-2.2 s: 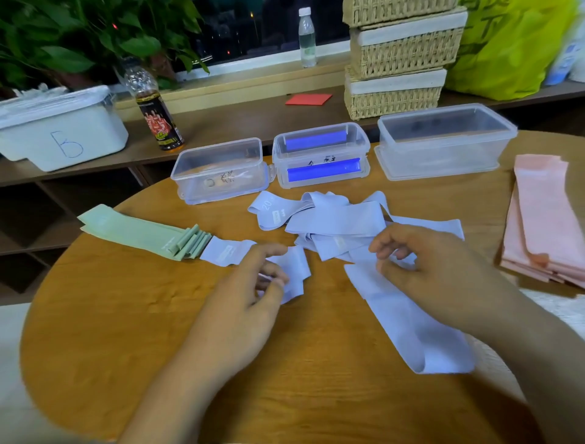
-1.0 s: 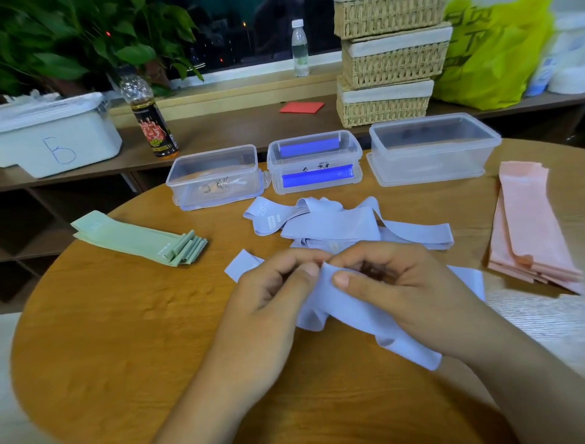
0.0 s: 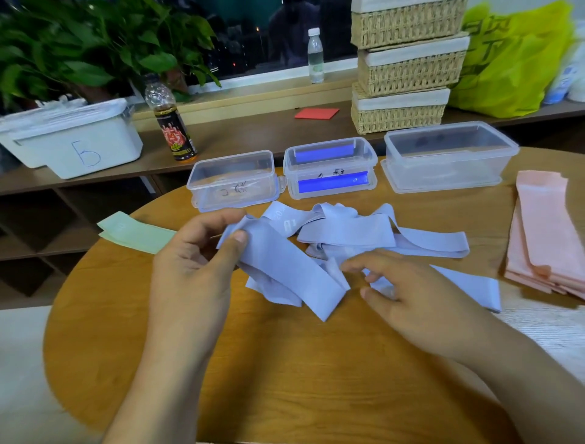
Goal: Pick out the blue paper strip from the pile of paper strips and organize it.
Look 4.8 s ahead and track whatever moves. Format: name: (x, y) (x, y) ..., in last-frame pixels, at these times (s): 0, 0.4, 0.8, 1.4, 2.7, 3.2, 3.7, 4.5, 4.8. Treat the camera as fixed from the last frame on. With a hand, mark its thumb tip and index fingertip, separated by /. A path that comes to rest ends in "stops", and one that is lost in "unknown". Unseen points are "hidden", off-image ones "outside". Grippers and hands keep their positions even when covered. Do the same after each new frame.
bunch of blue paper strips: (288, 265) (270, 264) (251, 271) (284, 273) (295, 274) (277, 259) (280, 251) (260, 294) (270, 295)
blue paper strip: (347, 232) (347, 232) (347, 232) (347, 232) (347, 232) (347, 232) (347, 232) (347, 232) (322, 231)
left hand: (240, 233)/(247, 213) (205, 231)/(203, 209) (156, 238)/(151, 221) (210, 242)/(214, 225) (196, 249)/(196, 233) (183, 248)/(182, 232) (183, 246)/(179, 230) (237, 247)/(250, 243) (253, 252)/(262, 243)
right hand: (362, 291)/(339, 272) (341, 275)/(328, 274) (359, 283)/(348, 290) (393, 242)/(383, 249) (390, 255)/(387, 288) (363, 265)/(356, 248) (383, 259)/(376, 270) (327, 242)/(321, 231) (310, 224)/(313, 225)

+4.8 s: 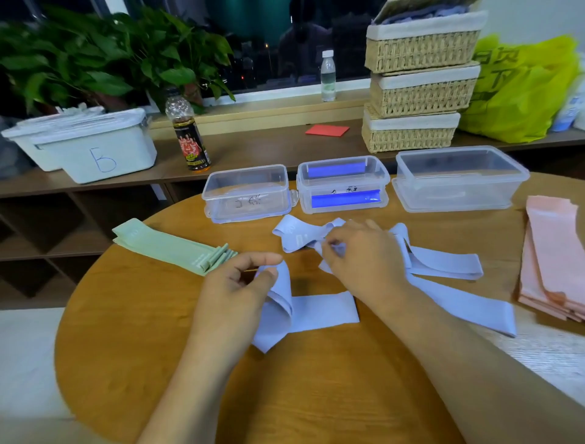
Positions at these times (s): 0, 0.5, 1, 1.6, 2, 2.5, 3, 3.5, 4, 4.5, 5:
bunch of blue paper strips: (288, 309) (288, 312) (276, 316) (270, 306) (265, 307) (264, 308) (255, 315) (271, 301) (274, 300) (266, 311) (308, 293)
blue paper strip: (336, 247) (296, 271) (282, 278) (270, 304) (257, 301) hidden hidden hidden hidden hidden hidden
blue paper strip: (300, 233) (300, 233) (300, 233) (292, 239) (304, 235) (262, 252) (274, 283) (282, 278) (286, 276) hidden hidden
blue paper strip: hidden hidden hidden hidden hidden (273, 230) (273, 230) (278, 232) (283, 217) (259, 260) (298, 272)
left hand: (271, 266)/(281, 258) (274, 268)/(279, 257) (268, 260)/(284, 261) (247, 260)/(255, 253) (225, 267)/(243, 258) (235, 265)/(249, 250) (240, 257)/(254, 256) (225, 257)/(233, 246) (232, 264)/(243, 259) (250, 253)/(260, 264) (266, 272)/(270, 277)
right hand: (325, 239)/(327, 241) (303, 252)/(301, 253) (287, 269)/(283, 263) (288, 245)/(288, 238) (294, 223)/(294, 229) (272, 251)/(276, 256) (251, 281)/(251, 278) (270, 235)/(272, 225) (284, 204)/(278, 205) (268, 277)/(262, 254) (379, 268)/(371, 260)

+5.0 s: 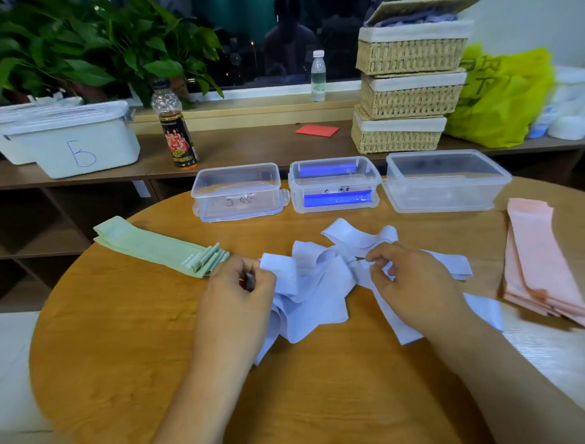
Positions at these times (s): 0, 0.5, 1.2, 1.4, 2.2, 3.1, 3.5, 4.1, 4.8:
bunch of blue paper strips: (306, 293) (313, 294) (334, 314) (328, 314) (324, 296) (324, 314) (324, 308) (320, 296) (291, 316)
blue paper strip: (395, 316) (420, 316) (350, 275) (329, 275) (344, 280) hidden hidden hidden hidden
blue paper strip: (439, 263) (439, 263) (439, 263) (439, 263) (417, 268) (340, 270) (336, 277) (341, 287) (327, 338)
blue paper strip: hidden hidden hidden hidden (443, 301) (443, 301) (443, 301) (387, 244) (411, 87)
left hand: (263, 272)/(268, 277) (268, 279)/(286, 277) (322, 274)/(333, 270) (318, 270)/(322, 270) (291, 268)/(294, 267) (308, 270)/(321, 271) (307, 268)/(314, 265) (284, 266)/(295, 263) (238, 255)/(249, 245)
right hand: (374, 268)/(366, 260) (421, 334)/(400, 324) (334, 273)/(334, 267) (343, 286)/(322, 270) (441, 269)/(435, 259) (334, 289)/(341, 251) (326, 295)/(334, 254) (402, 211)/(392, 219) outside

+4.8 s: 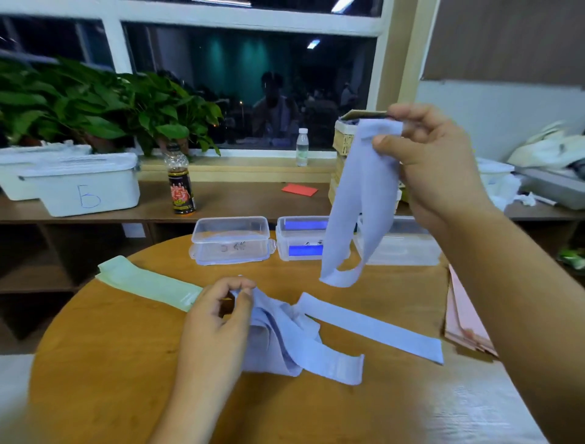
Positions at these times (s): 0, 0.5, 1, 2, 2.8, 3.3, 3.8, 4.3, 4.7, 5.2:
bunch of blue paper strips: (283, 339) (282, 339) (268, 349) (272, 343) (237, 365) (132, 326) (109, 361) (105, 353) (121, 349) (136, 346)
blue paper strip: (361, 197) (338, 231) (285, 312) hidden hidden hidden hidden hidden hidden hidden
left hand: (244, 290)/(255, 283) (246, 287)/(257, 280) (254, 279)/(268, 288) (275, 236)/(299, 248) (265, 167)/(311, 173) (99, 200)/(152, 186) (92, 198)/(111, 185) (60, 262)/(58, 263) (73, 288)/(72, 284) (106, 335)/(110, 330)
right hand: (377, 144)/(386, 117) (345, 165)/(347, 168) (268, 300)/(267, 297) (280, 291)/(281, 224) (219, 372)/(225, 306) (169, 324)/(173, 315) (101, 349)/(104, 290) (117, 374)/(122, 348) (153, 355)/(166, 319) (220, 354)/(226, 329)

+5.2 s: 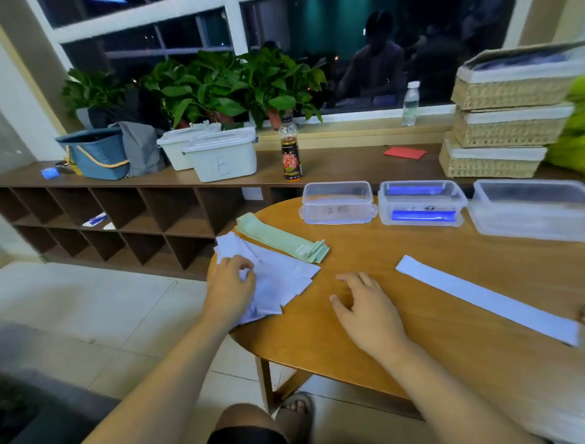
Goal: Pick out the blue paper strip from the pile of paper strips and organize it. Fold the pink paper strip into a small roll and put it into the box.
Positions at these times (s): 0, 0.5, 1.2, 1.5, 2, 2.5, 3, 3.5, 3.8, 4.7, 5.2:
bunch of blue paper strips: (268, 279) (251, 275) stops
blue paper strip: (484, 298) (484, 298) (467, 293) (443, 273) (297, 262) (259, 273) hidden hidden hidden hidden hidden
left hand: (250, 268)/(252, 265) (395, 272)/(413, 257) (412, 271)/(420, 269) (462, 250)/(462, 250) (268, 181)/(272, 186) (226, 224)/(219, 218) (303, 251)/(300, 244) (461, 284)/(455, 274) (532, 310)/(524, 303) (523, 313)/(521, 314) outside
right hand: (332, 294)/(336, 276) (500, 345)/(496, 326) (509, 340)/(507, 319) (444, 300)/(453, 280) (326, 309)/(318, 307) (281, 281)/(286, 270) (342, 302)/(337, 289) (572, 316)/(567, 302) outside outside outside

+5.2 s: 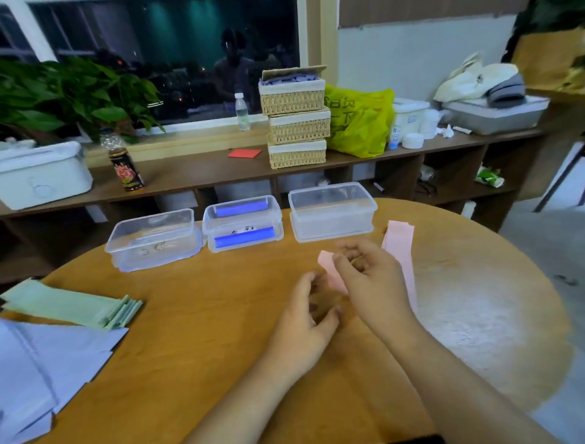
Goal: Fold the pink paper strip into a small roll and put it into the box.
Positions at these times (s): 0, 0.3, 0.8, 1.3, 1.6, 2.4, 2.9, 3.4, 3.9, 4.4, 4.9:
pink paper strip: (336, 272) (316, 313) (313, 334) (315, 345) stops
left hand: (339, 307)/(329, 277) (302, 303)/(309, 280) (273, 266)/(288, 270) (294, 292)/(284, 276) (280, 337)/(276, 308) outside/(311, 435) outside/(327, 437) outside outside stops
right hand: (342, 255)/(336, 246) (315, 280)/(301, 279) (319, 376)/(308, 355) (330, 400)/(322, 376) (335, 423)/(328, 435) outside outside/(335, 434) outside outside outside outside

